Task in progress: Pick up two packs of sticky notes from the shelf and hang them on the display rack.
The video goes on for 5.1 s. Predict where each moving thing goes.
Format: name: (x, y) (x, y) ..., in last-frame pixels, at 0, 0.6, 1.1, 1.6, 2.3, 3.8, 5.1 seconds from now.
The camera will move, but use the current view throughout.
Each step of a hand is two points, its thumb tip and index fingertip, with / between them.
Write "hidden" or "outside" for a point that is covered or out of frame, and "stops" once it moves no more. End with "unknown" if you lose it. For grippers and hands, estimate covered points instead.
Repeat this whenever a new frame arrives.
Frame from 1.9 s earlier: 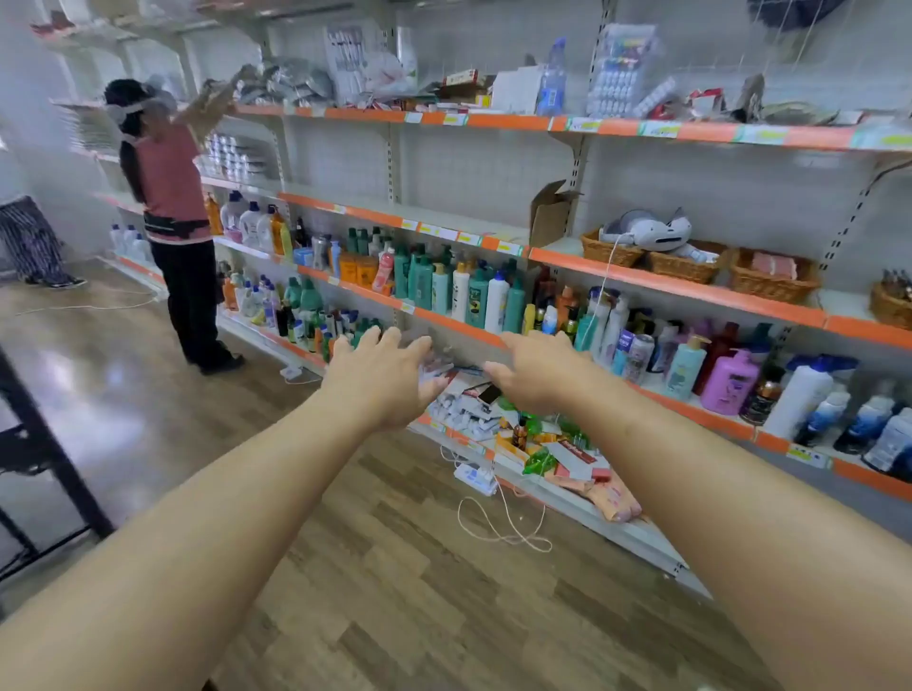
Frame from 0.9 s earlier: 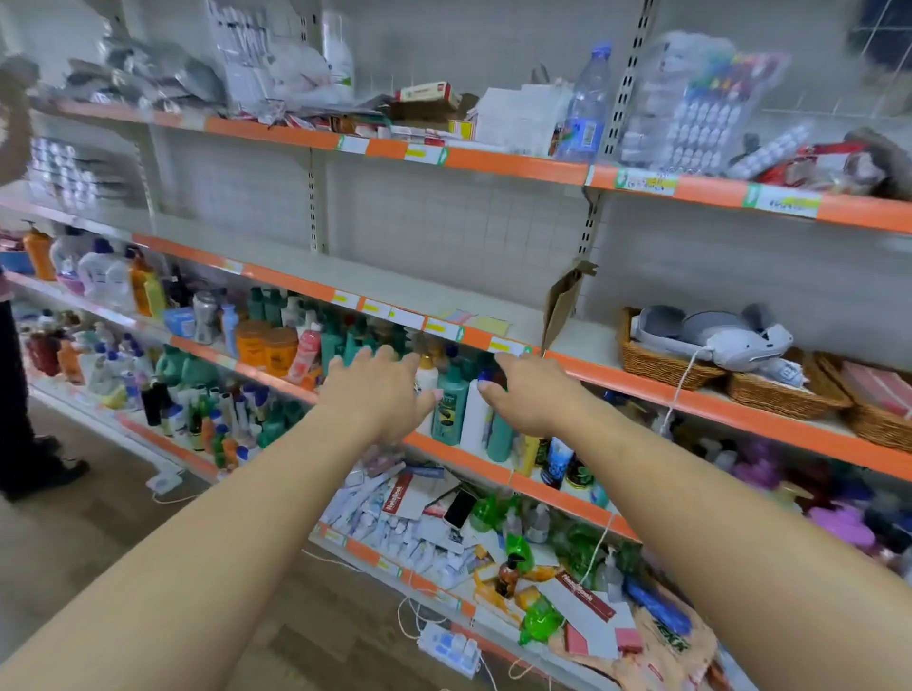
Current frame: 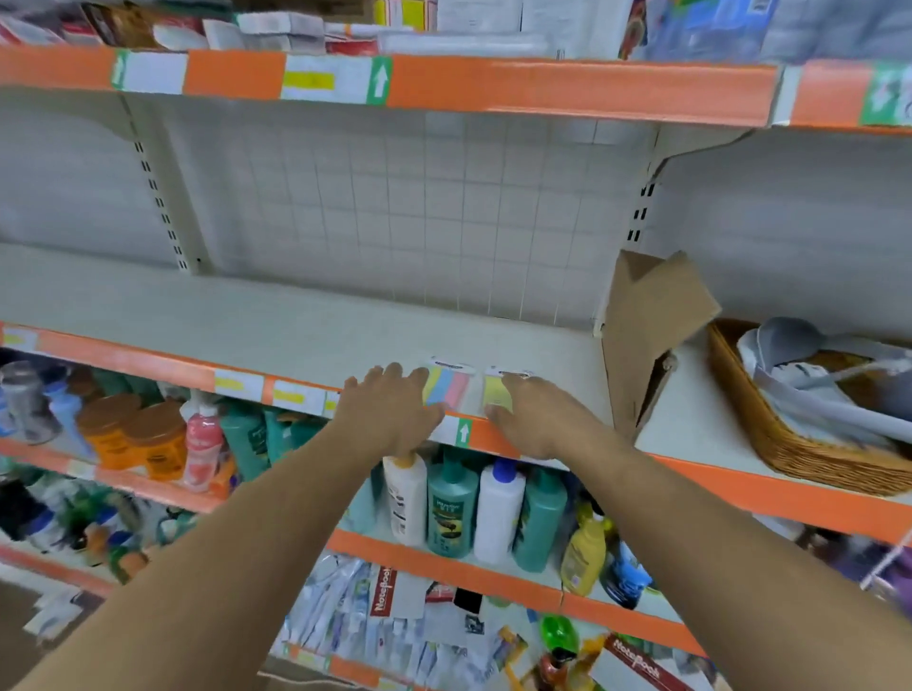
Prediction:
striped multicolor sticky note pack: (447, 385) (450, 387) (406, 351) outside hidden hidden hidden
yellow sticky note pack: (499, 389) (507, 392) (473, 343) (84, 460) hidden hidden hidden
left hand: (443, 403)/(420, 373) (445, 385)/(418, 369) (396, 364)/(393, 357) outside unknown
right hand: (487, 407)/(504, 388) (492, 395)/(531, 395) (464, 359)/(471, 350) (77, 486)/(66, 484) unknown

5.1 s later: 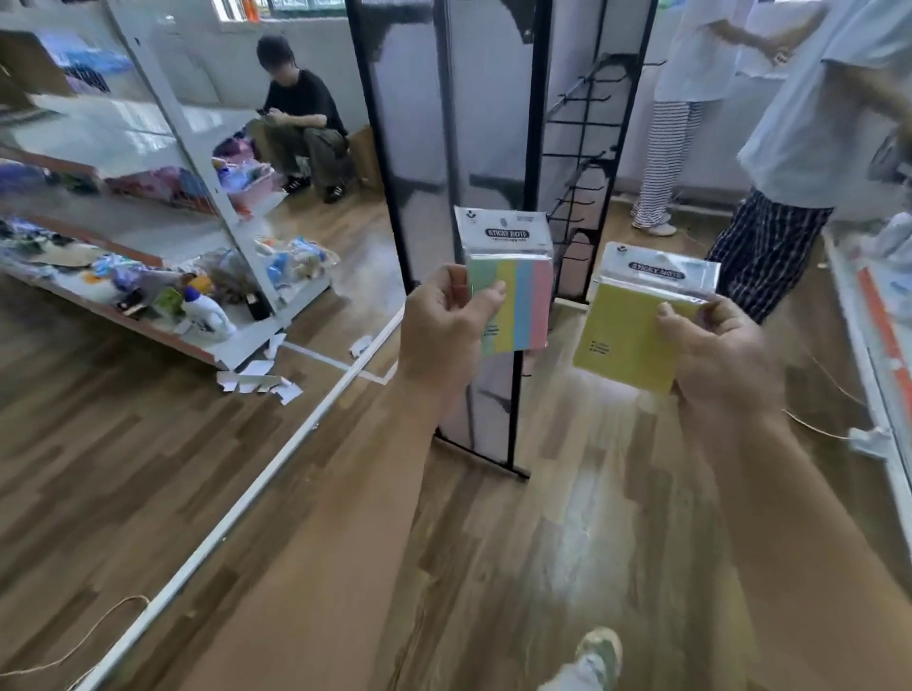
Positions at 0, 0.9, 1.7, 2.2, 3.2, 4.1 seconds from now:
striped multicolor sticky note pack: (506, 282) (658, 10) outside (641, 9) (626, 7) (566, 18)
yellow sticky note pack: (641, 319) (683, 61) (683, 8) (680, 0) outside (632, 5)
left hand: (504, 283)/(498, 284) (644, 18)/outside outside outside outside (563, 13)/outside
right hand: (660, 303)/(667, 292) (686, 54)/(693, 10) outside outside outside outside

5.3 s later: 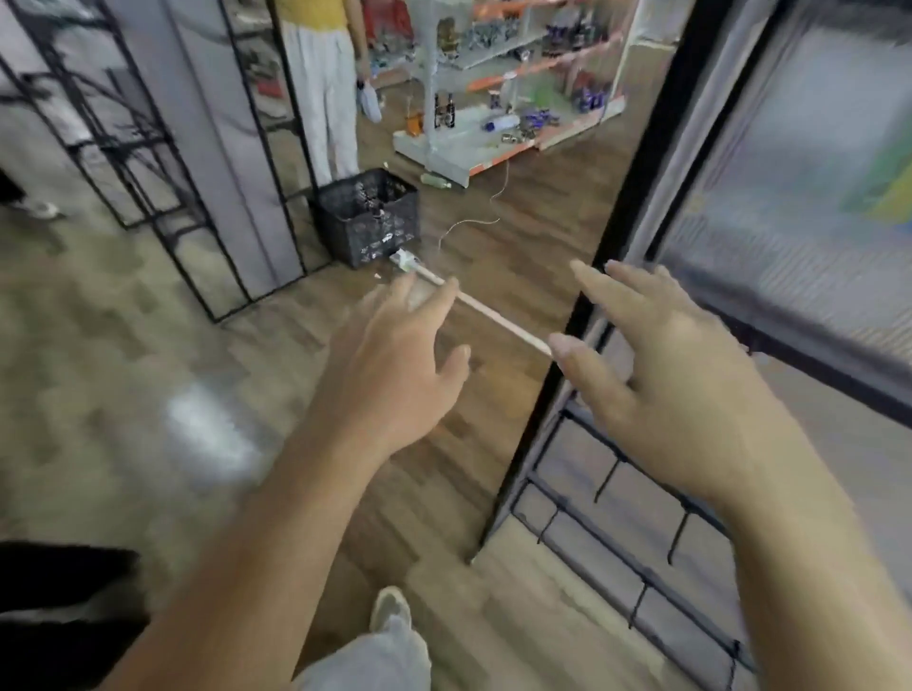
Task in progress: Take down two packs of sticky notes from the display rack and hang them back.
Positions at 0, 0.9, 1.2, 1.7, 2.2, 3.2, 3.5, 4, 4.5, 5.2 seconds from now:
left hand: (466, 333)/(456, 263) (138, 238)/(121, 211) (109, 165)/(84, 151) (0, 121)/outside outside outside outside outside outside outside
right hand: (551, 334)/(569, 263) (194, 225)/(205, 209) (161, 165)/(172, 156) (50, 111)/(55, 99) outside outside outside outside outside outside

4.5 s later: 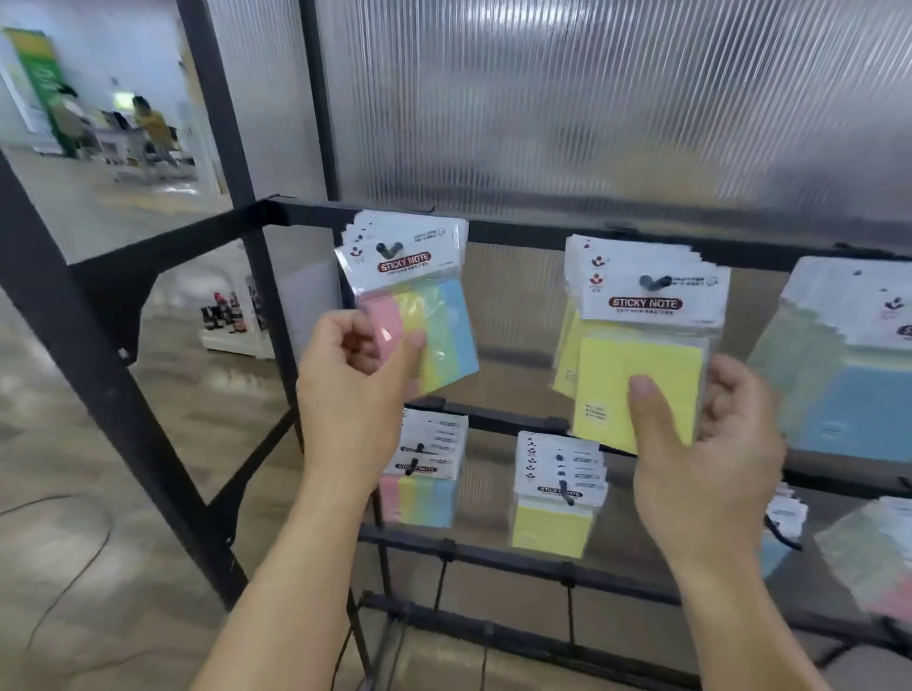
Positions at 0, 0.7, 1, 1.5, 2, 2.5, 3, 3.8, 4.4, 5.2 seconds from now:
striped multicolor sticky note pack: (413, 313) (480, 439) (713, 584) outside outside outside hidden hidden hidden hidden
yellow sticky note pack: (641, 356) (711, 511) outside outside hidden hidden hidden hidden hidden hidden
left hand: (416, 330)/(391, 334) (462, 441)/(464, 394) (689, 574)/(709, 531) outside outside outside unknown
right hand: (634, 374)/(683, 361) (707, 509)/(762, 488) outside outside unknown

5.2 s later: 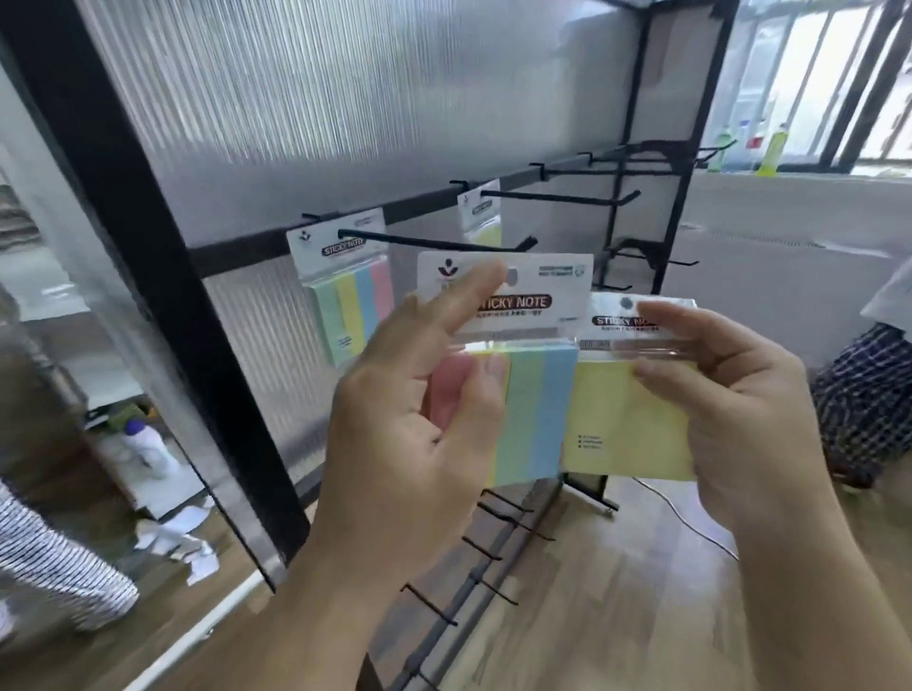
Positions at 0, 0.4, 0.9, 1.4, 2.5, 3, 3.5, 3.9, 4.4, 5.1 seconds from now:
striped multicolor sticky note pack: (502, 370) (575, 318) (617, 320) (620, 311) (449, 288) (388, 276) (417, 282) hidden hidden hidden
yellow sticky note pack: (631, 389) (679, 304) (718, 252) (676, 268) (578, 241) (508, 228) (529, 251) hidden hidden hidden
left hand: (496, 360)/(502, 260) (550, 312)/(546, 227) (563, 307)/(547, 230) (551, 308)/(557, 232) (430, 321)/(391, 248) (374, 315)/(336, 248) (490, 512)/(426, 475) outside unknown
right hand: (627, 366)/(636, 310) (659, 289)/(681, 238) (691, 237)/(704, 173) (657, 252)/(644, 202) (555, 240)/(558, 186) (494, 252)/(493, 187) (505, 420)/(456, 364) outside unknown

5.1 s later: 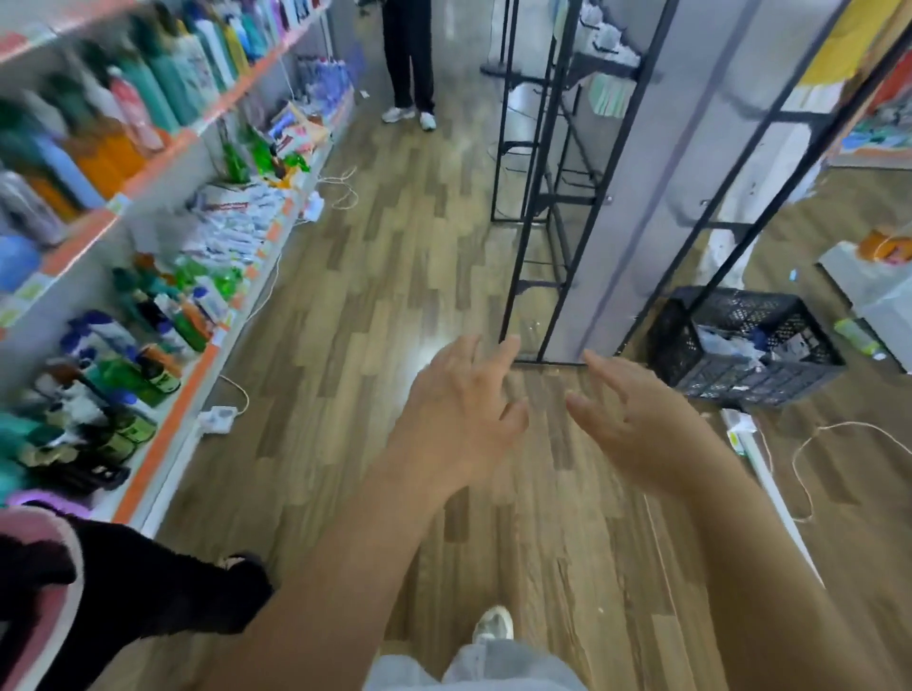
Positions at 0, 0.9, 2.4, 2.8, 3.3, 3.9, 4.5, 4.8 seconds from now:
left hand: (528, 391)/(515, 324) (451, 91)/(443, 71) outside outside outside outside outside outside
right hand: (564, 389)/(582, 344) (484, 85)/(494, 76) outside outside outside outside outside outside

